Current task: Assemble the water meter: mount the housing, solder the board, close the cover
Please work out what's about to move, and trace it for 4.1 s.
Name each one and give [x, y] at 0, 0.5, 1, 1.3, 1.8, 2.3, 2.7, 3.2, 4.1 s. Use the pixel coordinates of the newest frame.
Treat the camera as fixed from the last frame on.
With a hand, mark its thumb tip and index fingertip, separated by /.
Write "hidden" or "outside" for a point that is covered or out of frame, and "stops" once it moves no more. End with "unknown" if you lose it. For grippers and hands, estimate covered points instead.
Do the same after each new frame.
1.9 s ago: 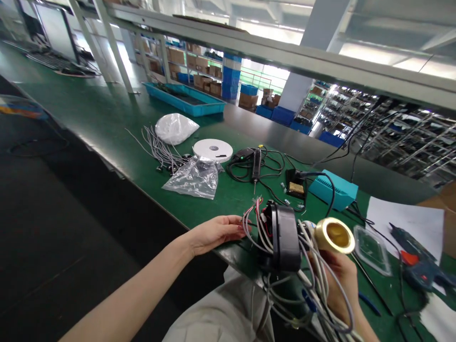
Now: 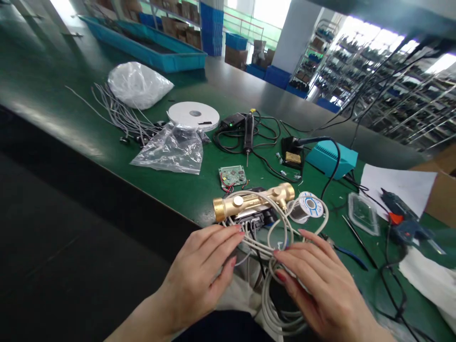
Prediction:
left hand: [228, 257]/[245, 239] [227, 243]/[236, 237] [240, 254]/[250, 238] [237, 249]/[249, 238] [236, 241]/[244, 236] [222, 247]/[237, 238] [217, 246]/[231, 235] [214, 246]/[225, 235] [180, 266]/[188, 250]
right hand: [283, 272]/[273, 262] [284, 223]/[289, 223] [279, 220]/[282, 215] [273, 243]/[262, 240] [262, 248]/[255, 241] [263, 215]/[266, 227] [231, 216]/[229, 220] [221, 206]/[218, 207] [229, 316]/[235, 324]

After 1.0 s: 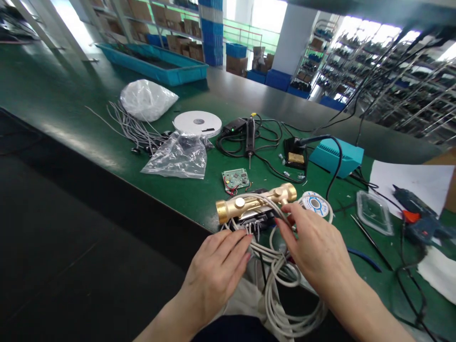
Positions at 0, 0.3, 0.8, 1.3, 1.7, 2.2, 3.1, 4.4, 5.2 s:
water meter with black housing, brass pipe and cables: [256, 210] [255, 211] [257, 210] [254, 204] [254, 201] [251, 203] [247, 208] [251, 207] [255, 208]
left hand: [245, 254]/[254, 239] [241, 250]/[253, 238] [240, 241]/[248, 237] [227, 248]/[241, 238] [222, 247]/[235, 236] [219, 247]/[230, 236] [187, 266]/[194, 250] [238, 253]/[240, 234] [247, 258]/[247, 233]
right hand: [281, 220]/[285, 215] [275, 242]/[265, 240] [266, 249]/[259, 242] [265, 215]/[269, 227] [233, 217]/[231, 221] [223, 208]/[221, 209] [236, 317]/[242, 324] [258, 241]/[250, 232] [252, 231]/[251, 246]

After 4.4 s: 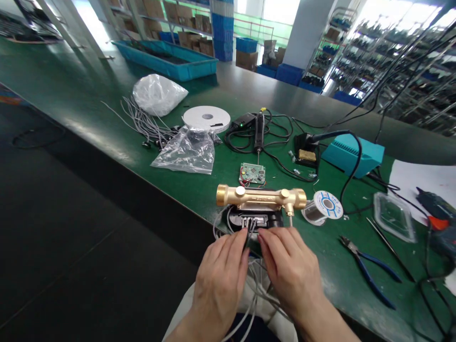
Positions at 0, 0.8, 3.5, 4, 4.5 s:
water meter with black housing, brass pipe and cables: [259, 205] [263, 206] hidden hidden [265, 213]
small black cover strip: [217, 124] [217, 124] [217, 124] [212, 125] [240, 116]
left hand: [245, 251]/[247, 232] [254, 257]/[254, 231] unknown
right hand: [266, 240]/[257, 231] [260, 230]/[258, 245] [216, 128]/[217, 124] [213, 126]/[215, 123] [246, 110]/[246, 113]

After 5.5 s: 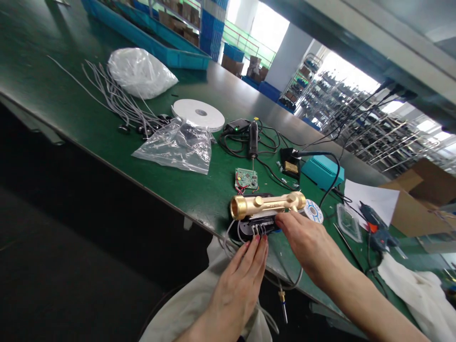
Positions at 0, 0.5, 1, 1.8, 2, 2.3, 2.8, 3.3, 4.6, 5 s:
small black cover strip: [272, 219] [254, 224] [258, 225] [261, 221] [261, 222] [258, 221] [259, 220] [256, 223] hidden hidden
white cloth: [417, 294] [417, 294] [417, 294] [417, 294] [417, 294] [417, 294] [417, 294] [417, 294] [417, 294] [447, 310]
left hand: [258, 273]/[267, 247] [260, 276]/[265, 251] [258, 274]/[264, 251] [252, 259]/[260, 242] [251, 256]/[259, 240] [244, 251]/[253, 234] [247, 261]/[258, 234] [248, 257]/[260, 233] unknown
right hand: [284, 227]/[275, 227] [268, 239]/[260, 226] [271, 254]/[260, 232] [273, 251]/[260, 232] [272, 252]/[259, 234] [266, 256]/[253, 234] [270, 256]/[257, 228] [277, 273]/[259, 244] [368, 241]/[369, 231] outside

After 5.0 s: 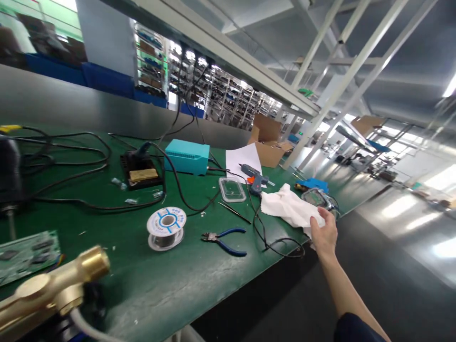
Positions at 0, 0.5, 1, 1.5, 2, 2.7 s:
water meter with black housing, brass pipe and cables: hidden hidden outside outside [12, 339] [15, 335]
white cloth: [294, 209] [273, 224] [194, 280] [148, 338] outside outside

